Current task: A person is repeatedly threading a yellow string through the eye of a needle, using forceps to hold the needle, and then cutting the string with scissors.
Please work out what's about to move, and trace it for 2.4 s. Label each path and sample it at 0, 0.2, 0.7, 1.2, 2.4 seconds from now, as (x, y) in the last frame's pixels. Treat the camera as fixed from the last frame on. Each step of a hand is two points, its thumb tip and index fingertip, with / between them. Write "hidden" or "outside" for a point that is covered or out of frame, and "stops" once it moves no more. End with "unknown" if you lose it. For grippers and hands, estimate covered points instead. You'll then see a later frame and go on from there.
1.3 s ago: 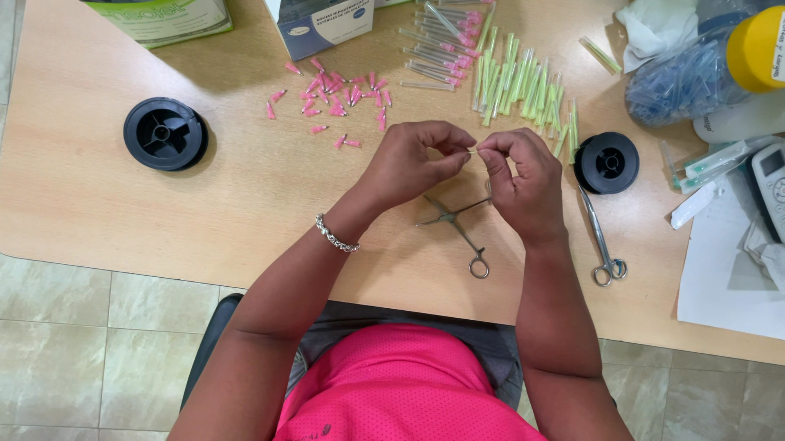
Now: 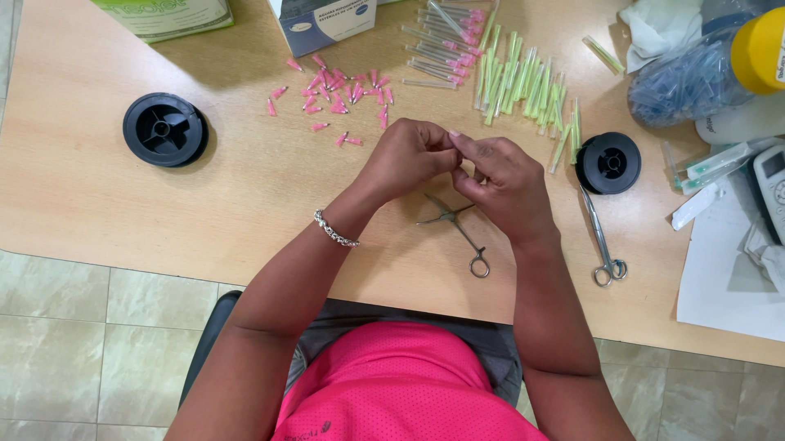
needle with yellow string: (466, 160) (466, 162) (456, 158) (465, 154) (489, 136)
clear plastic needle cap: (429, 85) (429, 85) (429, 85) (429, 85) (464, 129)
left hand: (460, 155)/(457, 162) (457, 161)/(455, 163) (449, 165)/(451, 160) (413, 113)/(413, 108) (461, 128)/(457, 125)
right hand: (456, 164)/(454, 140) (457, 165)/(457, 143) (456, 162)/(455, 155) (469, 156)/(472, 151) (498, 133)/(496, 135)

